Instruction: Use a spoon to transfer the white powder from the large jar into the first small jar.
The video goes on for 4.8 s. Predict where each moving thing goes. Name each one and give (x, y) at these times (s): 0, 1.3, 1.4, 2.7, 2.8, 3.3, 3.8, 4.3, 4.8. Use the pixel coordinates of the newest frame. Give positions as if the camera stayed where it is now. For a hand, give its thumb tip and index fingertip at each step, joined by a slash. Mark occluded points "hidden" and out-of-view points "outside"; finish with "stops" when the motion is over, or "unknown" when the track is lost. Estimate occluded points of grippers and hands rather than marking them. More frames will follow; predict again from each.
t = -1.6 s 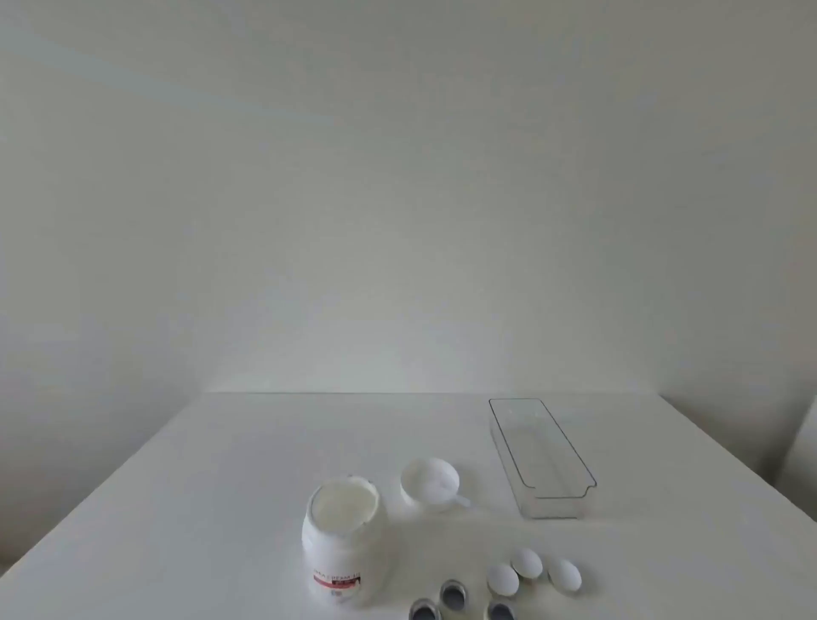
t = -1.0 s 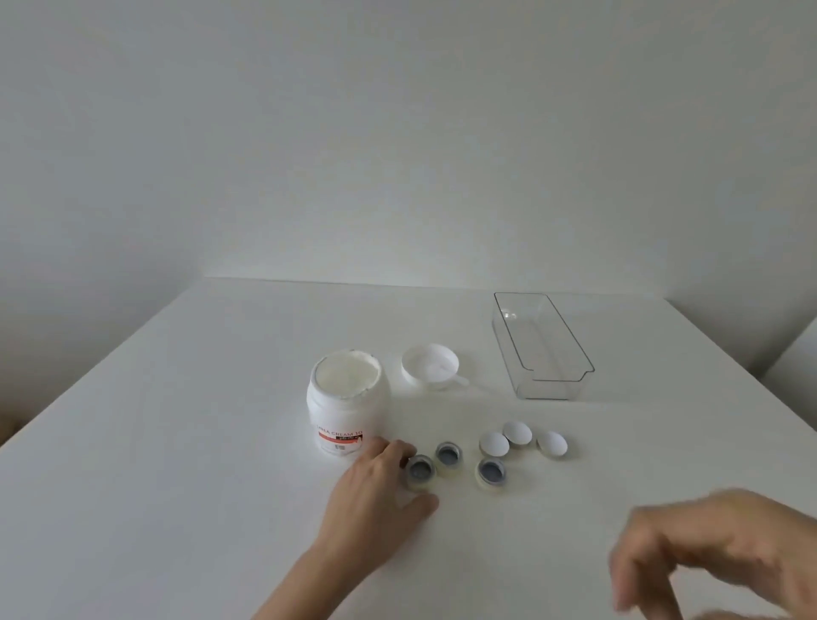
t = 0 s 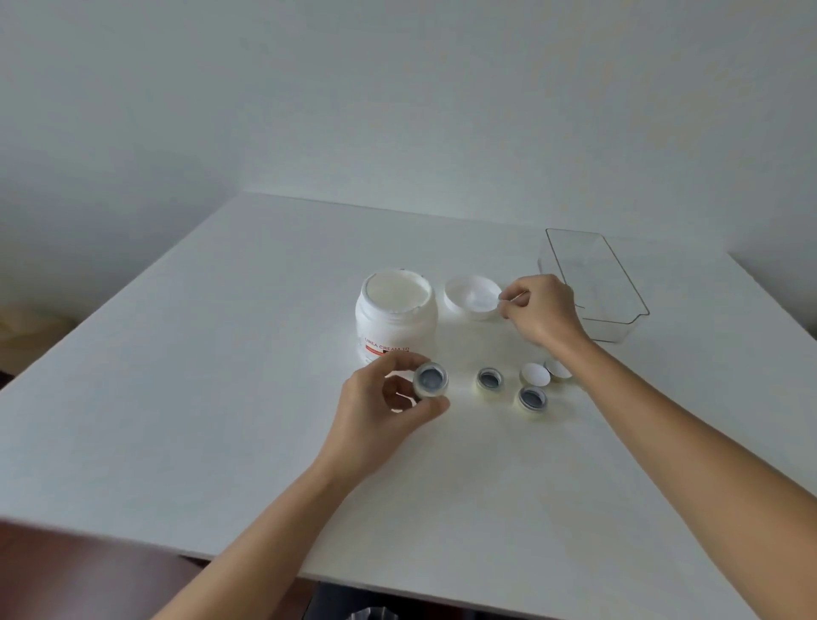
small cream jar with silver rim: (430, 381) (397, 345) (393, 342) (367, 290) (367, 290) (353, 304) (349, 309) (356, 296) (368, 279)
small white plastic spoon: (493, 303) (413, 294) (413, 290) (393, 274) (396, 274) (417, 271) (409, 292) (428, 255) (405, 254)
left hand: (443, 400)/(435, 373) (408, 360)/(386, 327) (404, 357)/(382, 325) (382, 297)/(364, 272) (379, 299)/(362, 272) (365, 316)/(347, 288) (358, 320)/(333, 284) (362, 306)/(348, 284) (373, 287)/(359, 266)
right hand: (504, 303)/(500, 303) (410, 267)/(444, 278) (418, 260)/(449, 277) (411, 258)/(424, 262) (416, 261)/(428, 264) (427, 255)/(438, 261) (404, 265)/(435, 281) (452, 233)/(452, 258) (426, 227)/(428, 255)

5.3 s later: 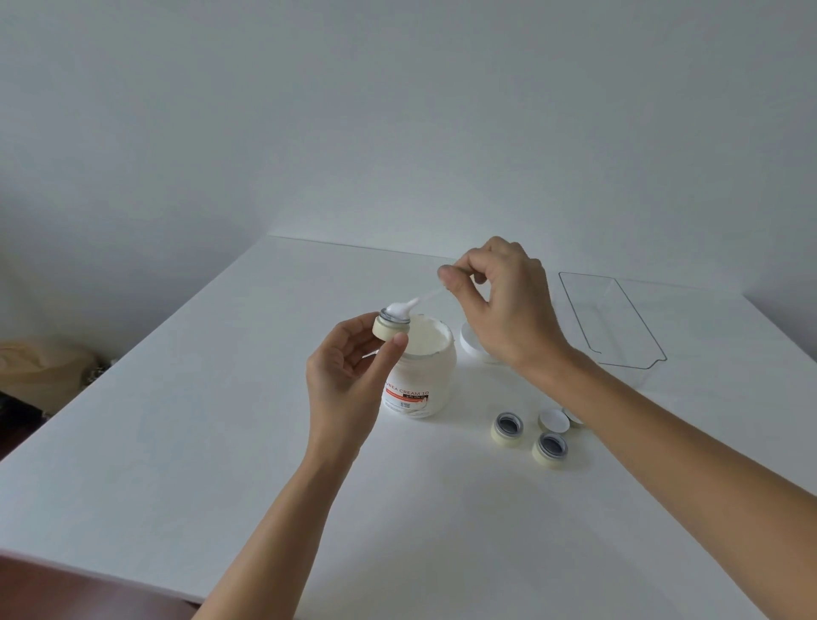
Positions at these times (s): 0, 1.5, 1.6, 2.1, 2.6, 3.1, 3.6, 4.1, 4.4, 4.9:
small cream jar with silver rim: (392, 325) (372, 351) (372, 350) (381, 359) (378, 358) (385, 359) (401, 374) (414, 389) (424, 397) (435, 401)
small white plastic spoon: (424, 297) (427, 342) (429, 339) (441, 310) (412, 331) (418, 324) (432, 372) (478, 369) (449, 320) (428, 339)
left hand: (399, 334)/(389, 316) (375, 366)/(363, 343) (379, 368)/(365, 340) (392, 375)/(380, 351) (389, 373)/(377, 348) (393, 374)/(385, 349) (410, 391)/(402, 365) (421, 410)/(414, 384) (435, 418)/(425, 390) (438, 417)/(439, 388)
right hand: (443, 266)/(451, 288) (415, 313)/(437, 329) (424, 306)/(448, 327) (463, 287)/(462, 311) (433, 301)/(442, 329) (444, 288)/(451, 315) (452, 355)/(465, 357) (514, 349)/(518, 354) (452, 298)/(465, 306) (423, 308)/(451, 327)

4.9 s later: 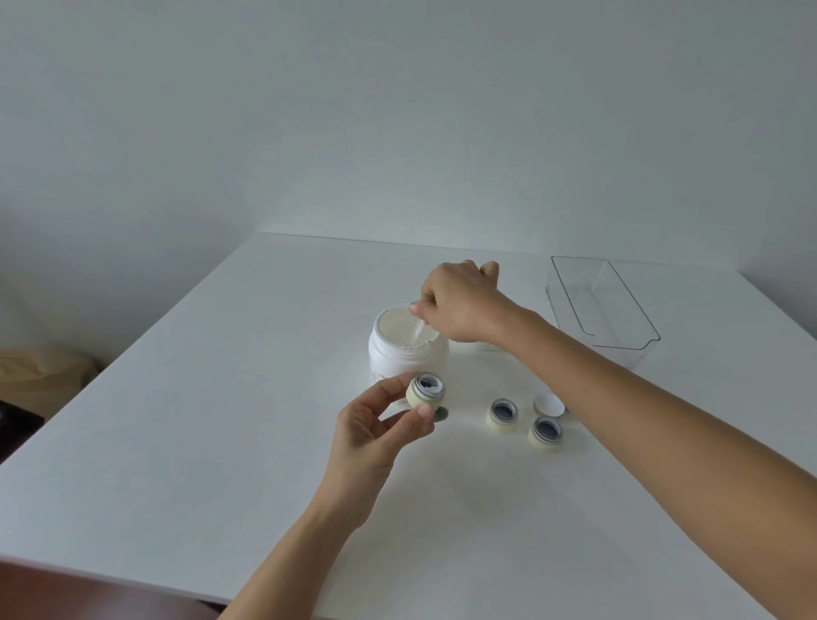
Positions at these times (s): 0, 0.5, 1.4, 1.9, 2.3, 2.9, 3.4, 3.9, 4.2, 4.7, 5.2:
small white plastic spoon: (419, 329) (437, 305) (457, 357) (441, 373) (453, 385) (421, 318) (423, 328) (438, 308) (447, 332) (454, 360) (445, 365)
right hand: (413, 298)/(441, 316) (455, 284)/(458, 309) (477, 317)/(494, 354) (464, 345)/(477, 356) (485, 368)/(495, 371) (418, 296)/(433, 300) (418, 293)/(446, 312) (460, 283)/(461, 311) (464, 308)/(470, 335) (474, 321)/(486, 356) (469, 334)/(478, 347)

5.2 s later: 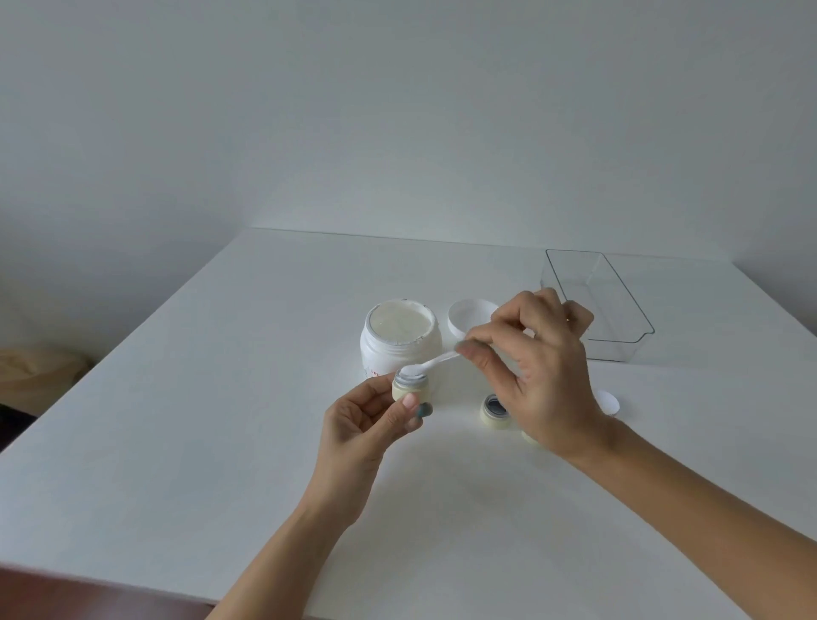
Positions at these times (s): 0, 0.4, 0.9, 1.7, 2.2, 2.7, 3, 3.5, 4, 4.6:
small cream jar with silver rim: (410, 386) (410, 387) (417, 390) (423, 394) (413, 387) (414, 386) (413, 388) (414, 386) (421, 391) (426, 396)
small white plastic spoon: (437, 360) (448, 375) (435, 313) (426, 308) (437, 343) (456, 349) (443, 355) (446, 380) (469, 357) (474, 354)
left hand: (414, 397)/(419, 378) (412, 395)/(419, 378) (421, 402)/(426, 374) (431, 418)/(429, 382) (424, 406)/(422, 373) (424, 407)/(422, 375) (422, 401)/(422, 378) (415, 399)/(420, 381) (426, 408)/(425, 375) (431, 420)/(428, 387)
right hand: (461, 329)/(470, 342) (483, 357)/(485, 359) (451, 295)/(462, 302) (448, 280)/(453, 308) (455, 317)/(464, 346) (480, 310)/(486, 345) (467, 326)/(476, 341) (475, 368)/(481, 367) (503, 325)/(506, 349) (504, 322)/(512, 357)

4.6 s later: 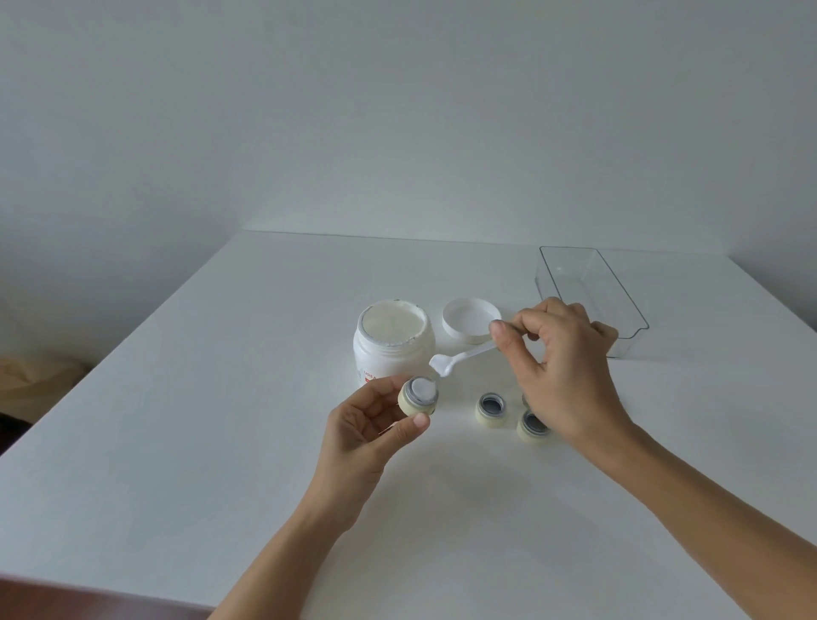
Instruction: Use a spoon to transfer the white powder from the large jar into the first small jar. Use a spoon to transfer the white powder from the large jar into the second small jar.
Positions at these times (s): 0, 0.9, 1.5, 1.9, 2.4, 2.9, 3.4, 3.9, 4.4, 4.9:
small cream jar with silver rim: (419, 396) (429, 407) (501, 458) stops
small cream jar with silver rim: (490, 409) (490, 409) (490, 409) (490, 409) (489, 411) (416, 411) (407, 398) (403, 393) stops
small white plastic spoon: (466, 354) (478, 350) (578, 403) (585, 404) (576, 392) (430, 298) (408, 328) (417, 306) (429, 329) (444, 363)
left hand: (424, 421)/(420, 388) (435, 432)/(430, 396) (511, 483)/(502, 443) (484, 460)/(480, 409) (494, 424)/(488, 396) (434, 430)/(419, 403) (423, 421)/(403, 394) (418, 417)/(403, 386) (415, 411)/(395, 380) (420, 415)/(401, 383)
right hand: (495, 321)/(504, 356) (508, 323)/(509, 348) (621, 386)/(612, 423) (619, 398)/(627, 445) (612, 382)/(602, 414) (444, 269)/(461, 293) (392, 304)/(425, 317) (437, 273)/(442, 300) (449, 301)/(455, 331) (466, 321)/(480, 359)

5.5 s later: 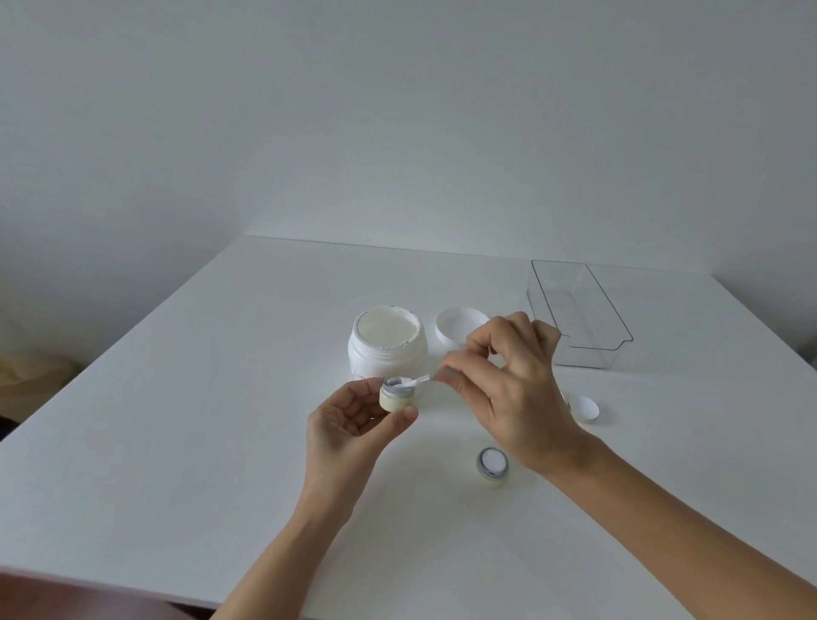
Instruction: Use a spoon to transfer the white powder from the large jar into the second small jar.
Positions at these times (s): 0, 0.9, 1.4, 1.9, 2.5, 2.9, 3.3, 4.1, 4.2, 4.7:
small cream jar with silver rim: (397, 394) (394, 392) (394, 391) (393, 391) (394, 393) (397, 394) (400, 395) (405, 398) (408, 403) (416, 411)
small white plastic spoon: (423, 378) (411, 312) (403, 331) (412, 314) (421, 368) (445, 369) (427, 372) (446, 324) (424, 311) (400, 334)
left hand: (417, 412)/(400, 385) (410, 410)/(396, 384) (410, 413)/(394, 382) (409, 416)/(391, 386) (411, 414)/(393, 383) (412, 417)/(398, 385) (420, 417)/(403, 390) (419, 422)/(405, 392) (422, 428)/(410, 395) (430, 440)/(413, 401)
right hand: (440, 353)/(454, 362) (417, 289)/(430, 298) (394, 300)/(424, 325) (435, 289)/(440, 318) (441, 334)/(451, 370) (467, 333)/(480, 367) (452, 342)/(458, 355) (474, 302)/(479, 314) (438, 292)/(448, 301) (391, 302)/(422, 321)

